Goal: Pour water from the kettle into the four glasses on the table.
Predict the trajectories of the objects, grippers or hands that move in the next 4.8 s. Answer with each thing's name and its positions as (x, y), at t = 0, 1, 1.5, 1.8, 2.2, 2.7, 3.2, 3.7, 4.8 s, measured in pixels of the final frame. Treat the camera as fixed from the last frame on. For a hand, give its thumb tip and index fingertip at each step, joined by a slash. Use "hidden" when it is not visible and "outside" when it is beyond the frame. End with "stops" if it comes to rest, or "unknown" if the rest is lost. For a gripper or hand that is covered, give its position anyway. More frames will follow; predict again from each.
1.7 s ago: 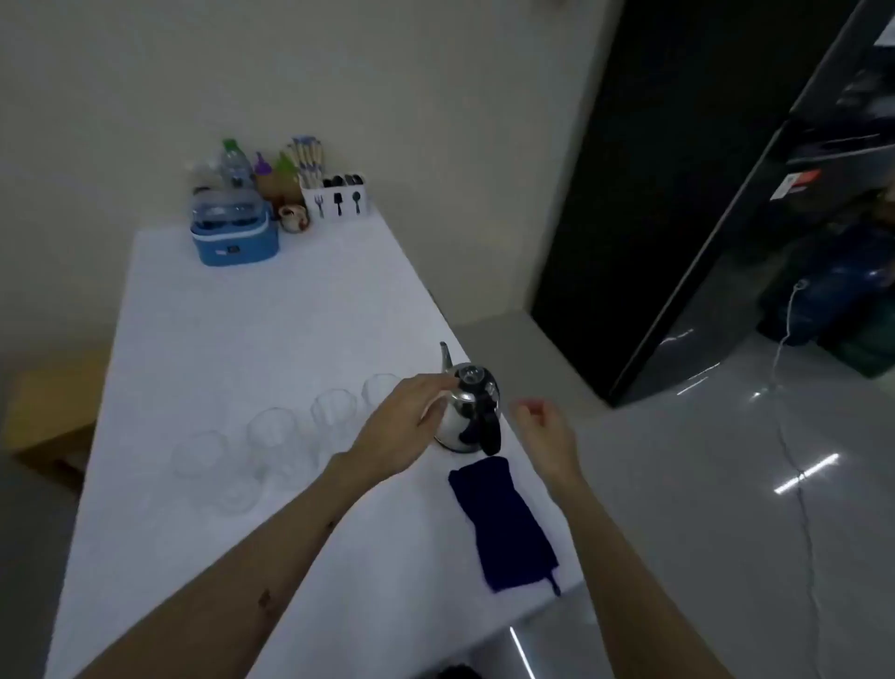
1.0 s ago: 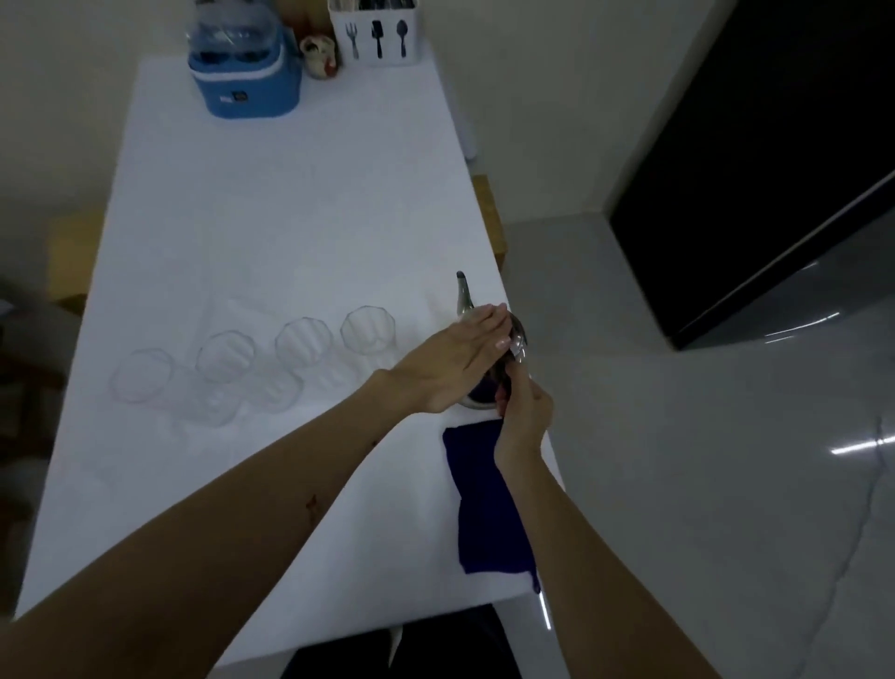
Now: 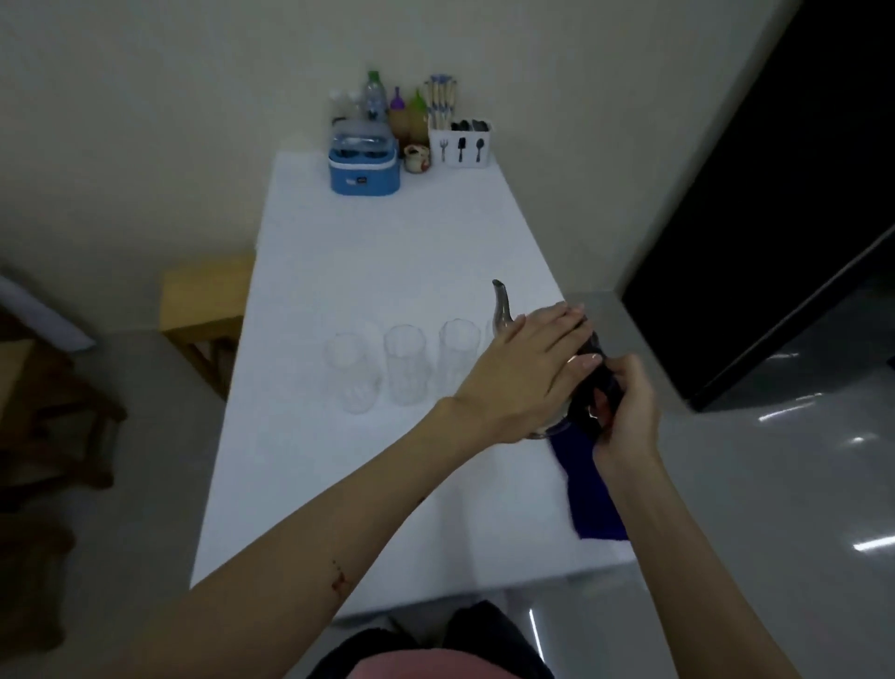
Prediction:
stainless steel kettle with black handle: (555, 378) (413, 406) (422, 407) (427, 406) (428, 401) (427, 403) (427, 404) (422, 404) (416, 404)
left hand: (585, 353)/(585, 322) (403, 365)/(406, 334) (410, 364)/(413, 333) (414, 361)/(418, 330) (416, 355)/(418, 324) (416, 354)/(414, 324) (417, 355)/(409, 323) (412, 356)/(403, 320) (407, 358)/(399, 326)
right hand: (603, 361)/(596, 368) (425, 346)/(432, 382) (430, 340)/(439, 377) (434, 339)/(441, 374) (437, 334)/(443, 368) (433, 334)/(441, 369) (435, 333)/(439, 370) (434, 331)/(436, 369) (425, 333)/(428, 372)

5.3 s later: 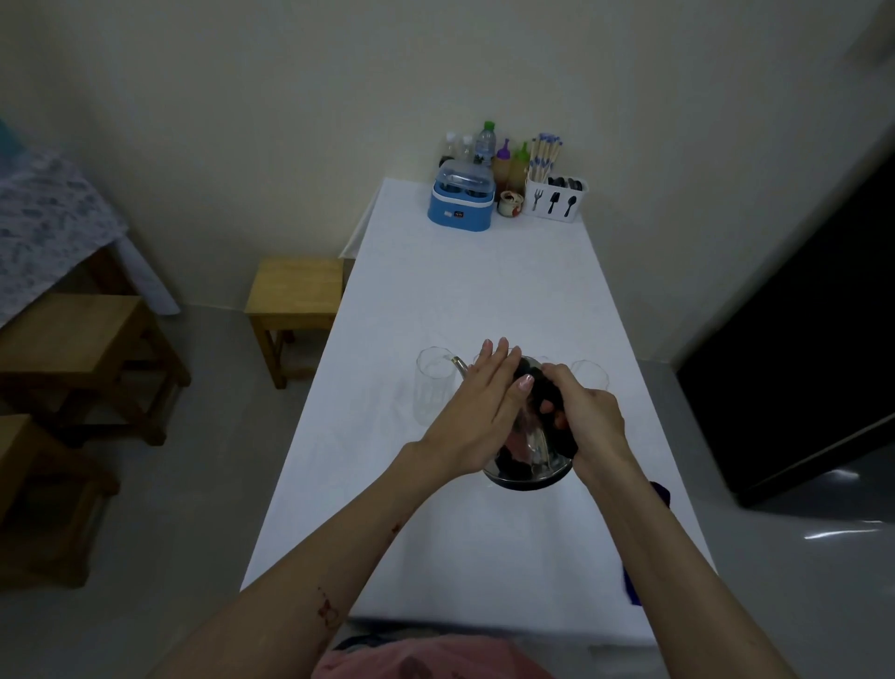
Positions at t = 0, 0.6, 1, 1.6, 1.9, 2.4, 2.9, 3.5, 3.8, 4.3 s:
stainless steel kettle with black handle: (526, 424) (532, 417) (585, 426) (610, 417) (620, 416) (624, 416) (626, 415) (626, 417) (624, 417) (618, 415)
left hand: (525, 380)/(515, 349) (555, 387)/(553, 353) (595, 389)/(580, 353) (602, 377)/(579, 341) (611, 376)/(586, 340) (617, 376)/(590, 340) stops
right hand: (543, 363)/(537, 396) (572, 388)/(561, 407) (601, 373)/(603, 409) (608, 349)/(613, 394) (616, 348)/(626, 394) (618, 347)/(628, 392) (618, 347)/(628, 394) (619, 347)/(629, 393) (620, 346)/(625, 392) (614, 347)/(621, 392)

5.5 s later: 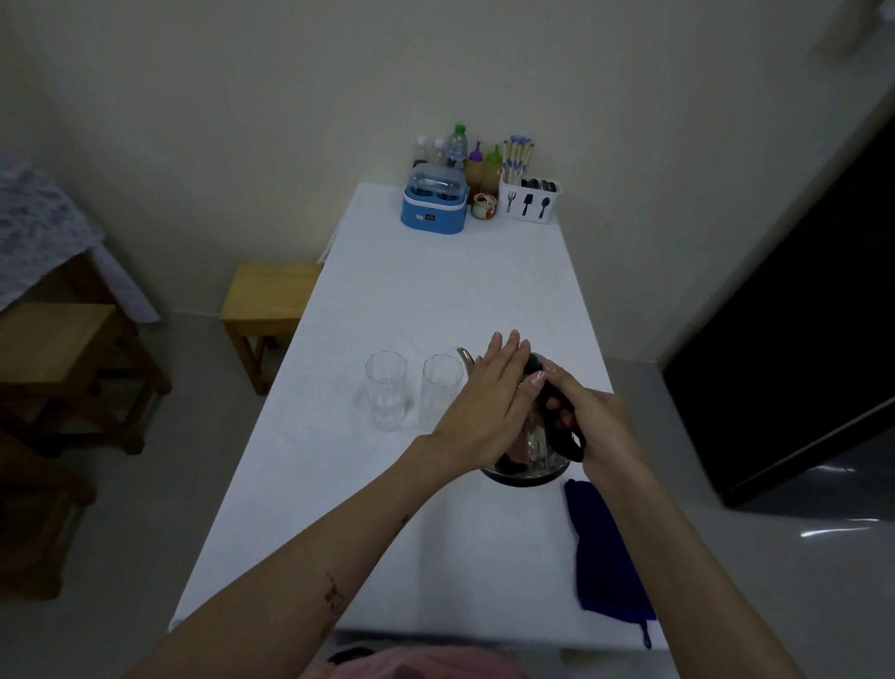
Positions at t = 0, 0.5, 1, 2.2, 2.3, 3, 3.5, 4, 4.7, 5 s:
stainless steel kettle with black handle: (526, 423) (560, 409) (587, 430) (602, 425) (602, 424) (599, 422) stops
left hand: (535, 375)/(524, 343) (575, 371)/(564, 333) (581, 390)/(565, 356) (594, 385)/(570, 354) (597, 385)/(572, 354) (583, 381)/(566, 350) stops
right hand: (542, 360)/(545, 401) (588, 363)/(578, 388) (585, 369)/(587, 407) (592, 362)/(597, 400) (592, 362)/(597, 402) (588, 356)/(595, 396) (583, 359)/(590, 397) (586, 362)/(591, 401) stops

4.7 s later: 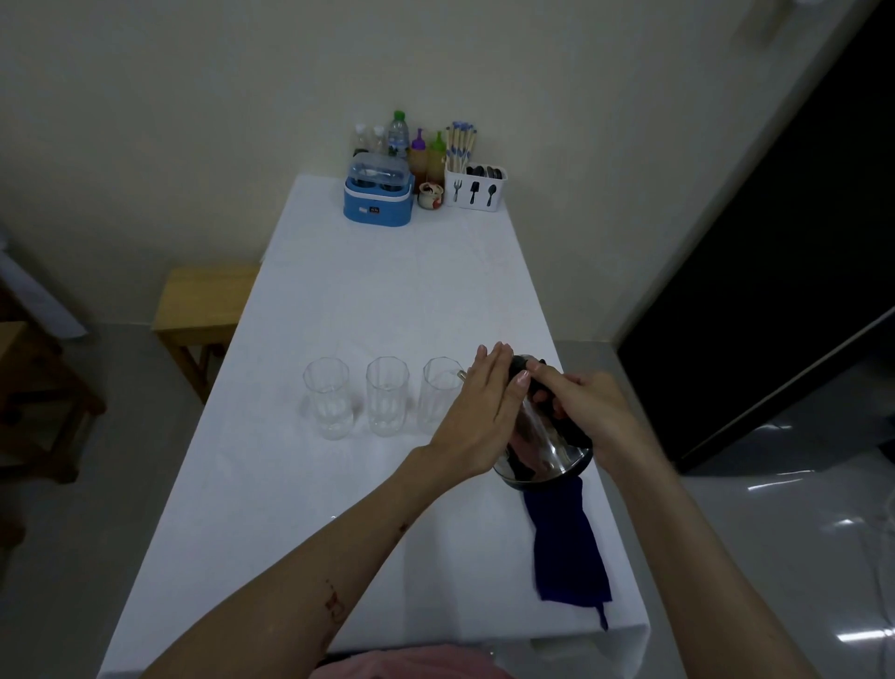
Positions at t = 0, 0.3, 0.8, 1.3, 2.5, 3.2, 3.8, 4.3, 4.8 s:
stainless steel kettle with black handle: (537, 423) (537, 423) (536, 423) (552, 416) (605, 413) (606, 412) (603, 410) stops
left hand: (518, 380)/(510, 350) (523, 380)/(509, 349) (531, 375)/(517, 348) (571, 379)/(559, 343) (605, 372)/(567, 341) (594, 373)/(573, 337) (593, 370)/(568, 336) (583, 367)/(562, 332) (581, 369)/(563, 333)
right hand: (527, 361)/(535, 400) (528, 360)/(532, 398) (541, 358)/(539, 398) (588, 368)/(568, 384) (592, 345)/(590, 374) (592, 345)/(593, 381) (591, 342)/(594, 382) stops

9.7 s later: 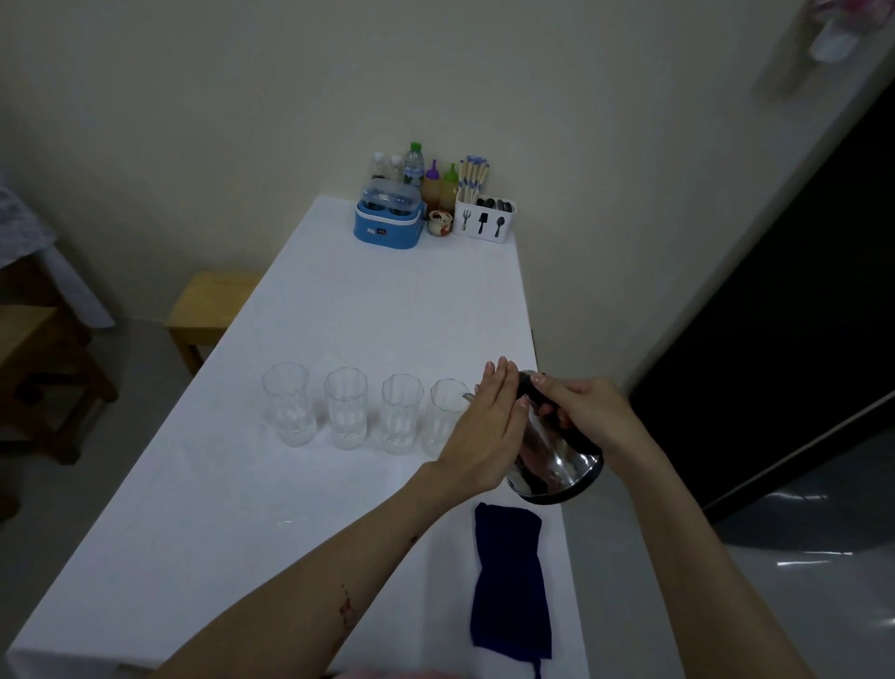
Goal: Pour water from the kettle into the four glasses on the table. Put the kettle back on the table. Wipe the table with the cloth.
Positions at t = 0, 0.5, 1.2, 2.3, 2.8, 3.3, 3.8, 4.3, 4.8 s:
stainless steel kettle with black handle: (545, 440) (539, 447) (540, 433) (527, 435) stops
dark blue cloth: (510, 581) (510, 581) (510, 581) (508, 566) (472, 566) (422, 520) (469, 552) (402, 574) (439, 536)
left hand: (519, 394)/(504, 369) (530, 416)/(525, 377) (554, 424)/(557, 397) (445, 541)/(441, 505) (349, 612)/(351, 568) (333, 618)/(329, 571) (334, 621)/(328, 572) (324, 628)/(315, 578) (189, 555)/(159, 524)
right hand: (532, 371)/(537, 408) (557, 389)/(545, 426) (563, 437)/(556, 434) (475, 567)/(504, 539) (448, 561)/(471, 524) (394, 504)/(405, 474) (447, 526)/(463, 502) (380, 576)/(375, 537) (430, 511)/(458, 493)

